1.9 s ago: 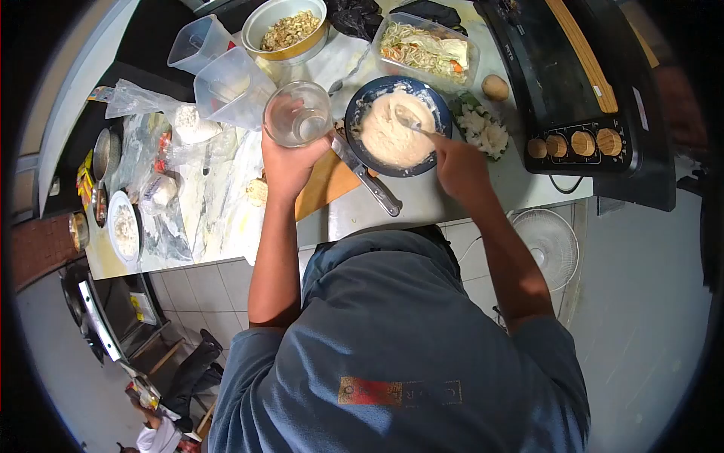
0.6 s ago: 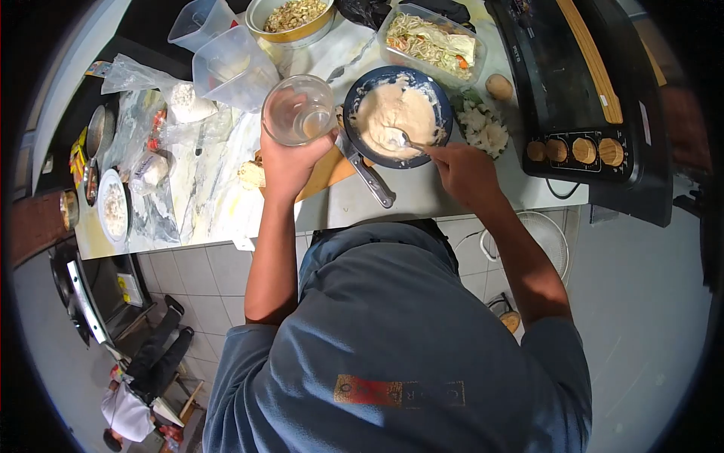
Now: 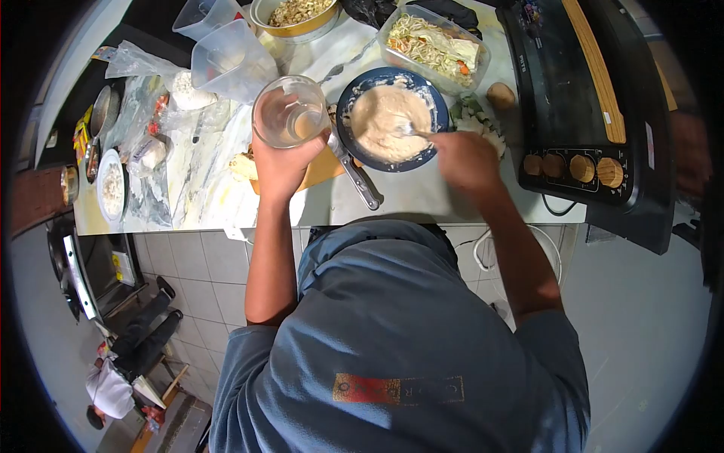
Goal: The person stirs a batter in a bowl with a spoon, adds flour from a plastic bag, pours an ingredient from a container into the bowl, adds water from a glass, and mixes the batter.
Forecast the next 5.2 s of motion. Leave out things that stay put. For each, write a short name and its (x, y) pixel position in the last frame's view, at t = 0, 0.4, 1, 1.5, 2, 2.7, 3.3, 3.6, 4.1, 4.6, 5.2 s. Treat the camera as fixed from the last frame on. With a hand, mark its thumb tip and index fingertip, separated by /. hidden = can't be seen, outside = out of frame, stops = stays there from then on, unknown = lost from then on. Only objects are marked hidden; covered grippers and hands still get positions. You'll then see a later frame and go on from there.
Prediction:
clear glass mug: (300, 107) (311, 105) (363, 97) (358, 100) (374, 103) (390, 111) (400, 112) (393, 107) (385, 100) (379, 89) (319, 41)
metal spoon: (417, 133) (411, 138) (416, 133) (407, 145) (417, 141) (420, 145) (424, 146) (426, 146) (422, 142) (426, 142) (429, 131)
right hand: (444, 143)/(433, 138) (443, 149)/(432, 144) (440, 151)/(434, 146) (427, 162)/(422, 159) (435, 158)/(430, 153) (435, 159)/(431, 156) (439, 160)/(435, 160) (441, 161)/(437, 162) (437, 156)/(434, 159) (444, 156)/(440, 156) (448, 144)/(442, 142)

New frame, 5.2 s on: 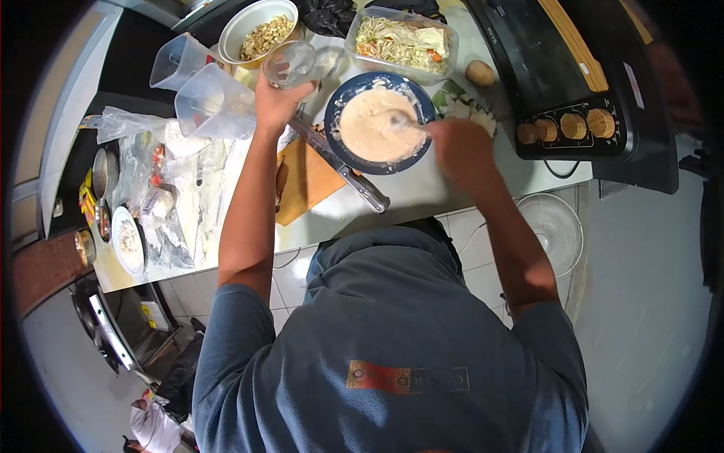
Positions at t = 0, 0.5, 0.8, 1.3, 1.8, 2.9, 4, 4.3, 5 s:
metal spoon: (415, 126) (400, 132) (415, 103) (416, 96) (400, 147) (385, 144) (415, 114) (392, 112) (382, 119)
left hand: (316, 84)/(283, 58) (316, 84)/(284, 60) (316, 89)/(284, 63) (295, 134)/(288, 121) (301, 142)/(298, 130) (288, 156)/(285, 145) (294, 160)/(292, 148) (294, 161)/(292, 149) (294, 167)/(291, 155)
right hand: (437, 134)/(431, 133) (429, 148)/(419, 140) (441, 119)/(431, 109) (444, 105)/(430, 101) (420, 154)/(414, 150) (406, 147)/(404, 143) (439, 120)/(436, 119) (416, 115)/(407, 112) (415, 119)/(402, 118)

